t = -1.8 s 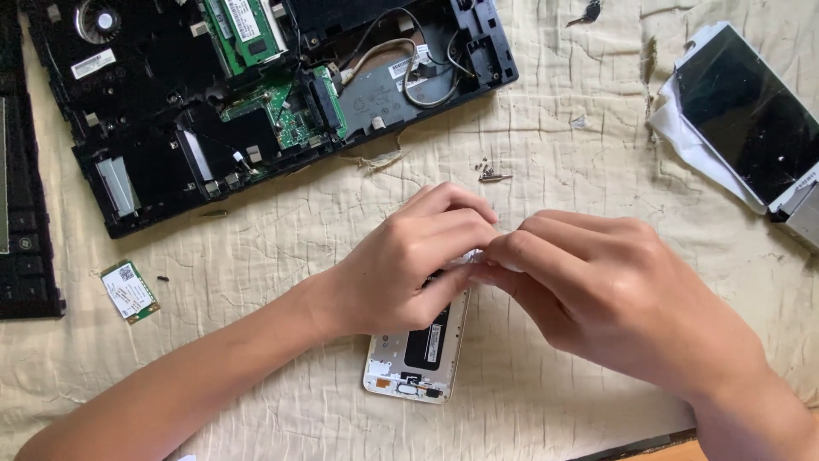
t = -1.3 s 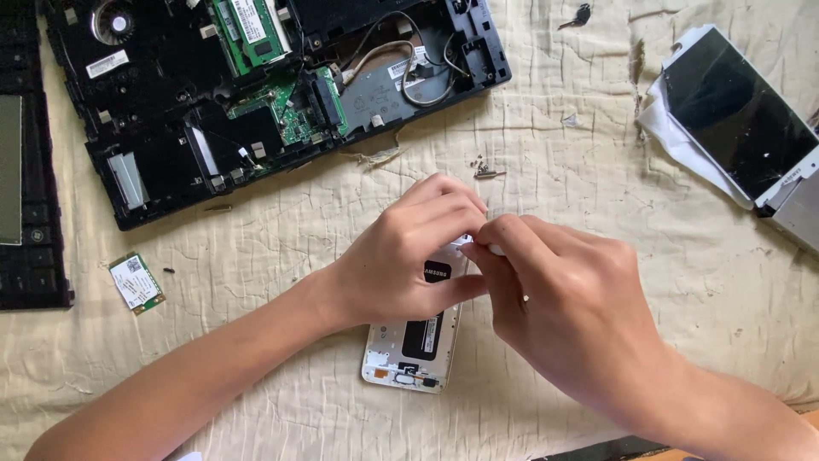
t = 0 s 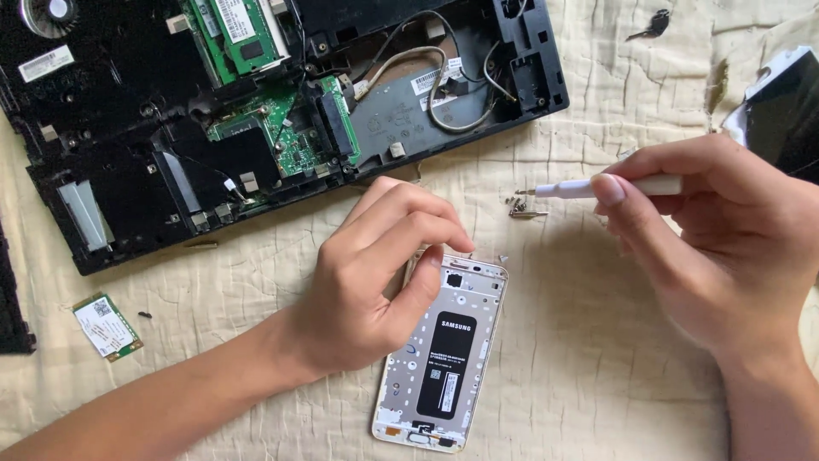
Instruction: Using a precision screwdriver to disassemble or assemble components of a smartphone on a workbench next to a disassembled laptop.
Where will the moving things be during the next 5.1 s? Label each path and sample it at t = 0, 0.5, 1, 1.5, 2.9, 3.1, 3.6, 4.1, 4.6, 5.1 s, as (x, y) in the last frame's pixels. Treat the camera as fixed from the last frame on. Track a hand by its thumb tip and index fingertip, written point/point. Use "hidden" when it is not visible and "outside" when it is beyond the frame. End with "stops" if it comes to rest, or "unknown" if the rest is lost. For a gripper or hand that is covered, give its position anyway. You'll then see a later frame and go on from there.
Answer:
white precision screwdriver: (599, 188) (616, 187) (556, 260) (558, 260) (557, 263) (556, 263) (560, 262) (553, 265) (560, 262) (561, 266)
left hand: (434, 248)/(461, 252) (441, 252)/(461, 257) (483, 294)/(478, 271) (473, 280)/(476, 266) (468, 277)/(472, 251) (469, 279)/(468, 251) stops
right hand: (598, 184)/(620, 174) (613, 180)/(636, 179) (558, 256)/(579, 252) (562, 252)/(583, 252) (560, 262)/(587, 257) (562, 262)/(587, 254) (566, 258)/(588, 255) (553, 266)/(582, 263) (563, 258)/(589, 254) (564, 263)/(590, 259)

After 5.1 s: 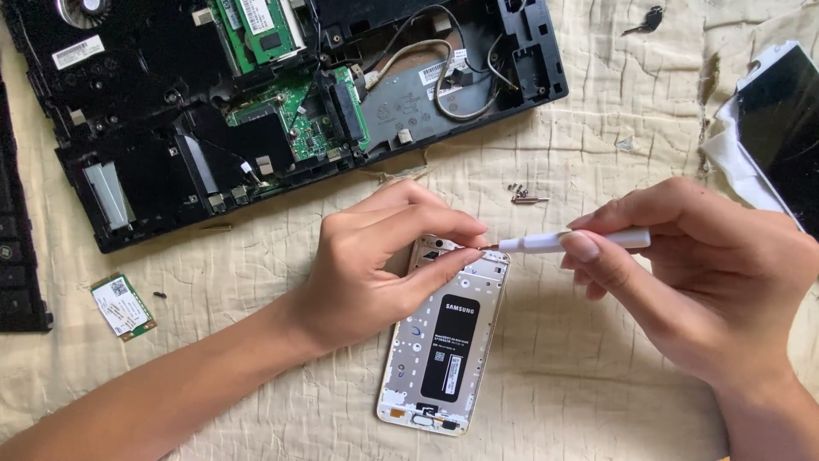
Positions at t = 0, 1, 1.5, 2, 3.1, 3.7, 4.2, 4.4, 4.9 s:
white precision screwdriver: (566, 242) (565, 242) (559, 241) (552, 242) (557, 242) (555, 243) (560, 250) (560, 255) (560, 260)
left hand: (482, 257)/(479, 228) (479, 256)/(473, 228) (473, 253)/(462, 224) (468, 265)/(451, 233) (469, 249)/(447, 215) (474, 254)/(456, 227) (473, 262)/(459, 238) (474, 268)/(458, 240) (464, 273)/(446, 251)
right hand: (568, 239)/(593, 234) (568, 235)/(593, 234) (567, 225)/(583, 237) (568, 228)/(568, 246) (551, 257)/(567, 233) (568, 222)/(558, 259) (564, 249)/(563, 239) (563, 260)/(575, 231) (557, 275)/(573, 236)

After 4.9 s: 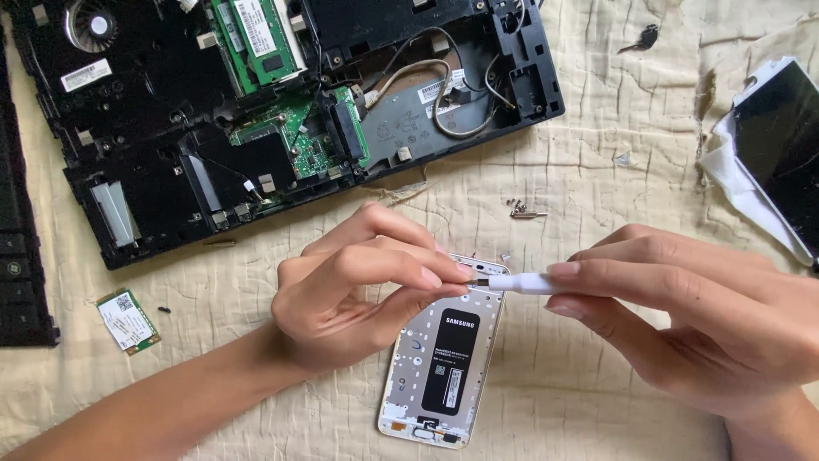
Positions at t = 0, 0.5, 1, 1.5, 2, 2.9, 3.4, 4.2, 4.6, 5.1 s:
white precision screwdriver: (550, 283) (539, 273) (533, 270) (531, 266) (551, 260) (503, 319) (500, 320) (500, 318) (487, 325) (476, 332)
left hand: (457, 296)/(437, 277) (452, 289)/(430, 275) (444, 288)/(427, 278) (457, 277)/(437, 263) (488, 330)/(448, 240) (431, 257)/(464, 255) (427, 255)/(462, 259) (440, 303)/(478, 297) (489, 320)/(487, 309) (488, 361)/(482, 297)
right hand: (549, 298)/(562, 260) (537, 285)/(554, 255) (535, 283)/(532, 259) (529, 275)/(528, 256) (537, 274)/(563, 254) (467, 328)/(496, 309) (462, 331)/(495, 312) (453, 325)/(526, 328) (465, 357)/(491, 306) (477, 341)/(516, 347)

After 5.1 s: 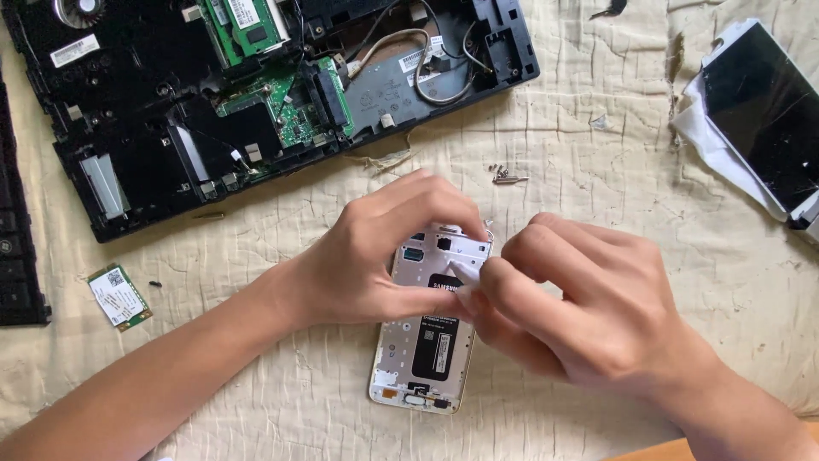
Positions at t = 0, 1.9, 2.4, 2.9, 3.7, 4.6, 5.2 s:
right hand: (470, 281)/(508, 288) (465, 329)/(485, 295) (472, 278)/(460, 297) (453, 261)/(450, 256) (455, 297)/(442, 274) (457, 322)/(497, 321) (479, 269)/(502, 316)

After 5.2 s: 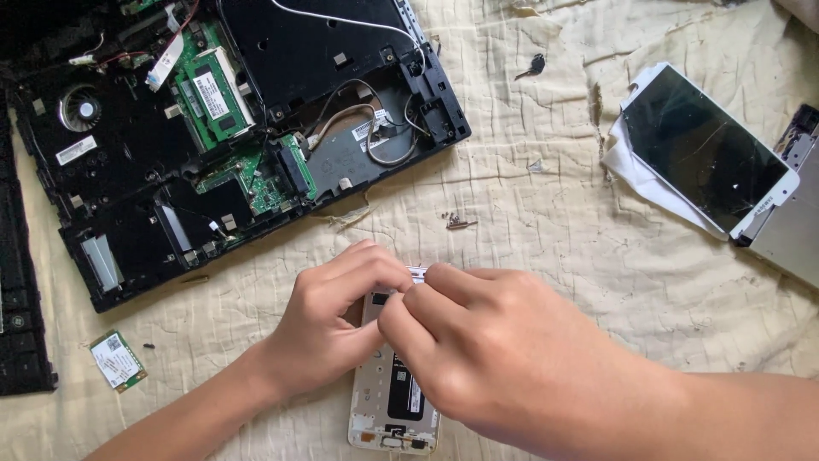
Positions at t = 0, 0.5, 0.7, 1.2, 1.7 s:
left hand: (412, 298)/(409, 299) (407, 299)/(411, 306) (409, 297)/(413, 307) (411, 303)/(418, 306) (418, 315)/(415, 297)
right hand: (417, 310)/(440, 352) (402, 330)/(424, 349) (405, 328)/(436, 350) (413, 313)/(448, 355) (432, 312)/(440, 335)

